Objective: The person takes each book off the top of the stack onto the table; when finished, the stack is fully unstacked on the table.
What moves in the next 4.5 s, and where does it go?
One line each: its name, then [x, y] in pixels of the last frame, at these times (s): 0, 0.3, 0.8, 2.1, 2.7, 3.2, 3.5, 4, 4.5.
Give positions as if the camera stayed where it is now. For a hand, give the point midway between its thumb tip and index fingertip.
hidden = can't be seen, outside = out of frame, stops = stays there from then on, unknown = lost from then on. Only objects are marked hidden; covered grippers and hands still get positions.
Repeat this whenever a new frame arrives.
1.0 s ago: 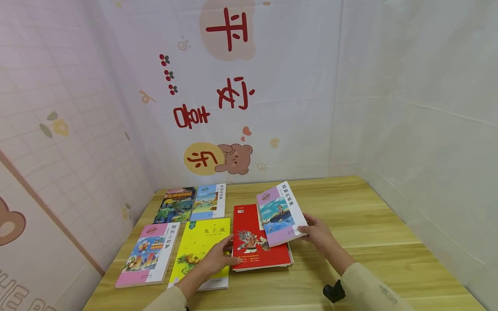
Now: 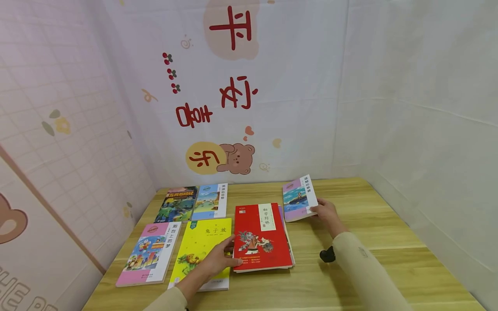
right hand: [315, 206] [314, 203] [315, 201] [288, 243] [289, 245] [289, 248] [289, 247] [289, 240] [288, 241]

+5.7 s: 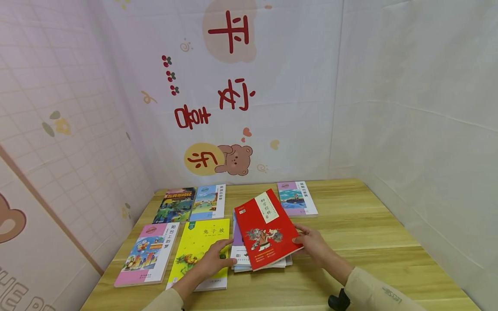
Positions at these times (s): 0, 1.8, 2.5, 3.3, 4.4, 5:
red book: [267, 229] [337, 193] [330, 198] stops
purple book with cartoon family: [240, 239] [240, 239] [240, 239] [240, 239] [265, 237] [267, 236]
right hand: [294, 235] [361, 197] [341, 196] [293, 234] [290, 243] [290, 240]

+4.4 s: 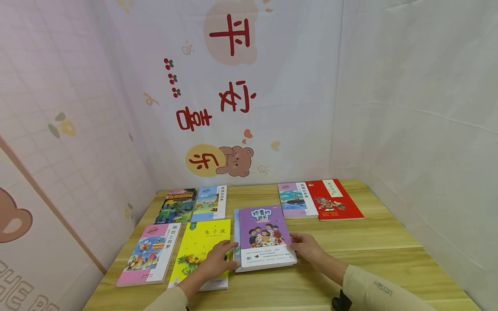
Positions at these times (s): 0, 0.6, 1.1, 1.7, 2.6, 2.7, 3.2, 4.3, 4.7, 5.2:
purple book with cartoon family: [265, 236] [267, 235] [274, 237] [283, 240] [318, 242] [323, 246] [324, 254] [321, 258] stops
right hand: [290, 243] [290, 240] [296, 241] [306, 242] [345, 247] [349, 249] [351, 260] [322, 240] [300, 237] [289, 240]

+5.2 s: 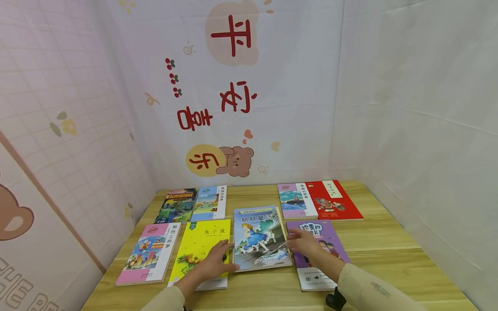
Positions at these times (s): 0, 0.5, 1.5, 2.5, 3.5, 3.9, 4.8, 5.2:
blue fairy tale book with girl: [261, 238] [261, 236] [262, 235] [269, 231] [307, 228] [324, 230] [376, 246] hidden
right hand: [288, 240] [286, 241] [283, 235] [289, 235] [329, 232] [346, 234] [407, 252] unknown

